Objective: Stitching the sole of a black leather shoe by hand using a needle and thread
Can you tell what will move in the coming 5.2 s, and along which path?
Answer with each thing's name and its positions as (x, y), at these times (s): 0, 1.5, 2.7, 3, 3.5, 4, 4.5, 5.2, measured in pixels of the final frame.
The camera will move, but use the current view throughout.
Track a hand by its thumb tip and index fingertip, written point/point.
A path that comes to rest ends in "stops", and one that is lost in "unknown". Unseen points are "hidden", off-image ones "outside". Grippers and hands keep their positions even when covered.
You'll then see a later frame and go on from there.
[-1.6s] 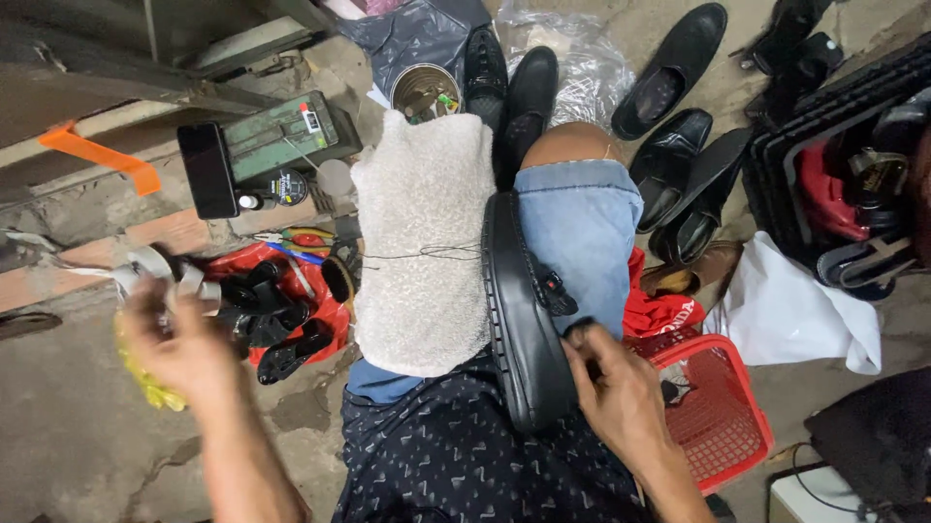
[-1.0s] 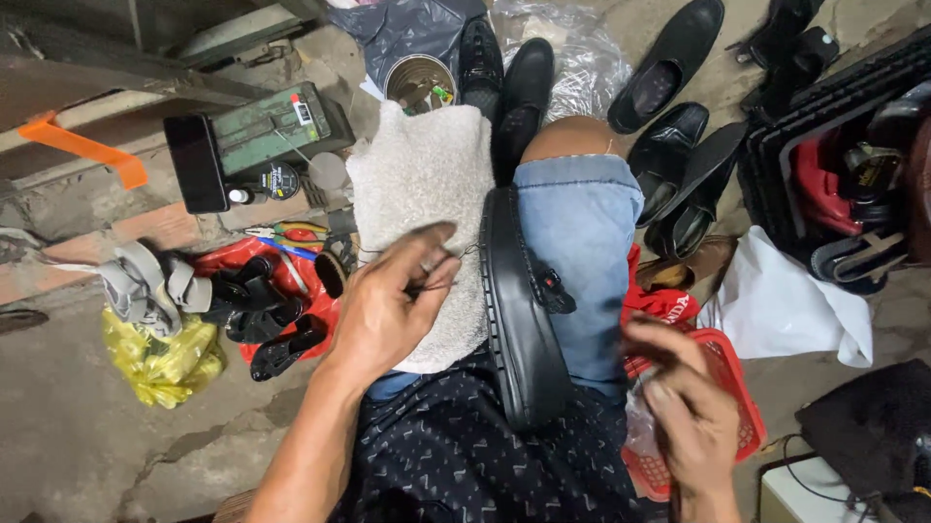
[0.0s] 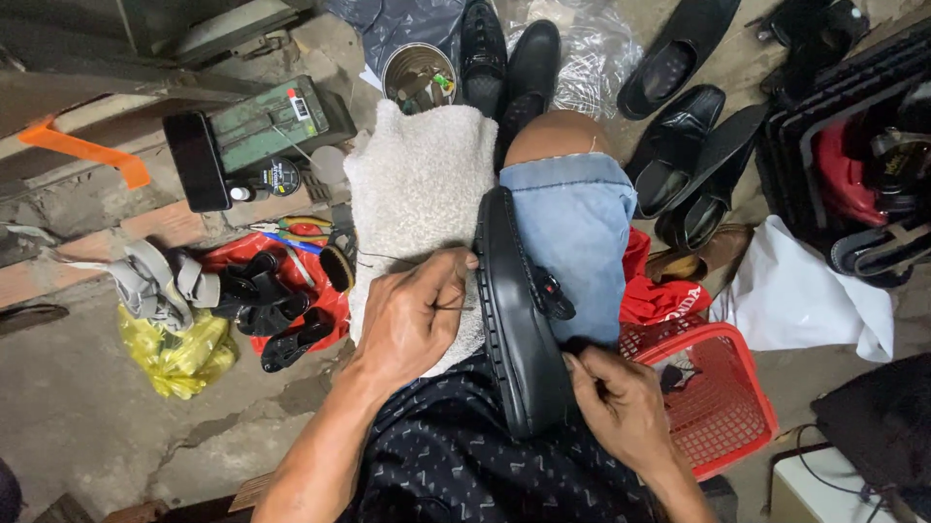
black leather loafer: (522, 311) (559, 327) (530, 310) (518, 312) (531, 296) (532, 298) (520, 309) (520, 309)
wooden-handled stitching awl: (441, 307) (504, 331) (480, 277) (468, 273) (458, 273) (449, 273) (440, 273) (456, 275)
black sewing thread: (400, 259) (425, 262) (425, 262) (425, 262) (485, 282) (541, 301) (593, 318) (637, 408)
left hand: (443, 292)/(471, 264) (479, 364)/(497, 332) (434, 313)/(472, 281) (415, 311)/(459, 283) (422, 309)/(482, 264) (461, 278)/(499, 265) (429, 286)/(434, 278) (452, 285)/(457, 273)
right hand: (571, 364)/(601, 398) (607, 374)/(568, 346) (526, 351)/(519, 335) (517, 358)/(505, 359) (520, 338)/(518, 347) (533, 340)/(530, 337) (691, 328)/(686, 325) (633, 408)/(615, 406)

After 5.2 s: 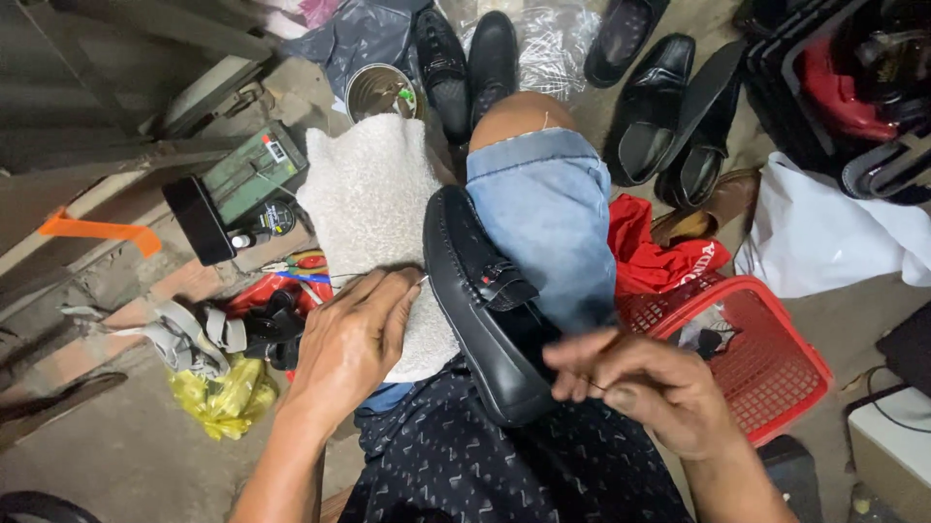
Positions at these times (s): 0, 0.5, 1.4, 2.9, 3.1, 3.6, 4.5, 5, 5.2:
black leather loafer: (492, 305) (489, 306) (490, 303) (492, 306) (492, 306) (493, 310) (515, 298) (525, 295) (513, 298)
wooden-handled stitching awl: (417, 283) hidden hidden hidden (345, 315) (398, 367) (392, 353) (450, 323) (363, 375)
black sewing thread: (594, 386) (595, 316) hidden (397, 277) (403, 280) (407, 286) (403, 279) (387, 285) (419, 301)
left hand: (414, 294)/(419, 282) (422, 289)/(430, 290) (412, 281)/(415, 297) (372, 319)/(375, 327) (377, 321)/(363, 327) (432, 357)/(414, 372) (415, 343)/(395, 353) (443, 316)/(440, 295) (401, 361)/(407, 353)
right hand: (605, 386)/(587, 387) (517, 320)/(501, 324) (481, 303)/(472, 309) (600, 351)/(576, 341) (584, 338)/(583, 298) (493, 374)/(527, 348) (552, 343)/(562, 370) (571, 333)/(603, 362) (540, 339)/(536, 308)

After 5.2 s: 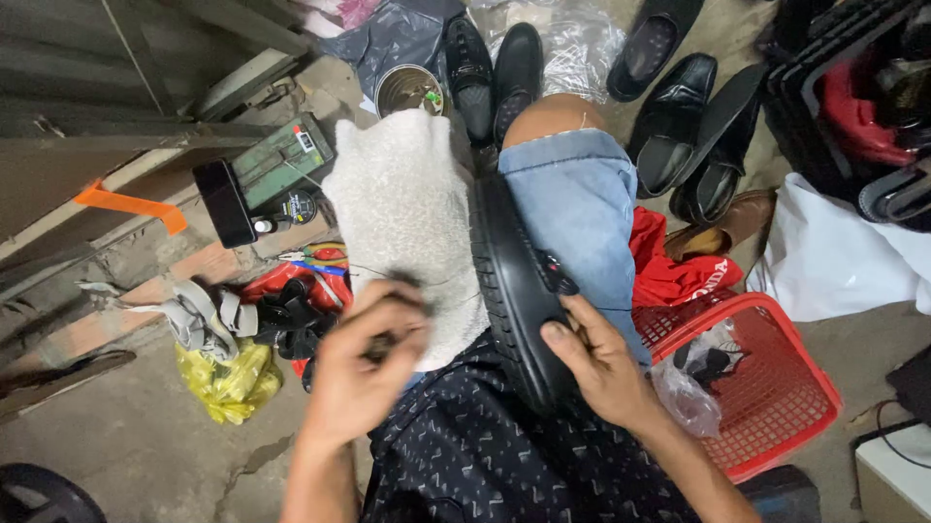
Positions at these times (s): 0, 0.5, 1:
wooden-handled stitching awl: (378, 347) (121, 422) hidden
black sewing thread: (436, 282) (416, 273) (428, 273)
left hand: (416, 337)/(422, 330) (53, 402)/(75, 409) (237, 307)/(224, 297)
right hand: (550, 331)/(547, 302) (558, 320)/(578, 355) (663, 319)/(712, 266)

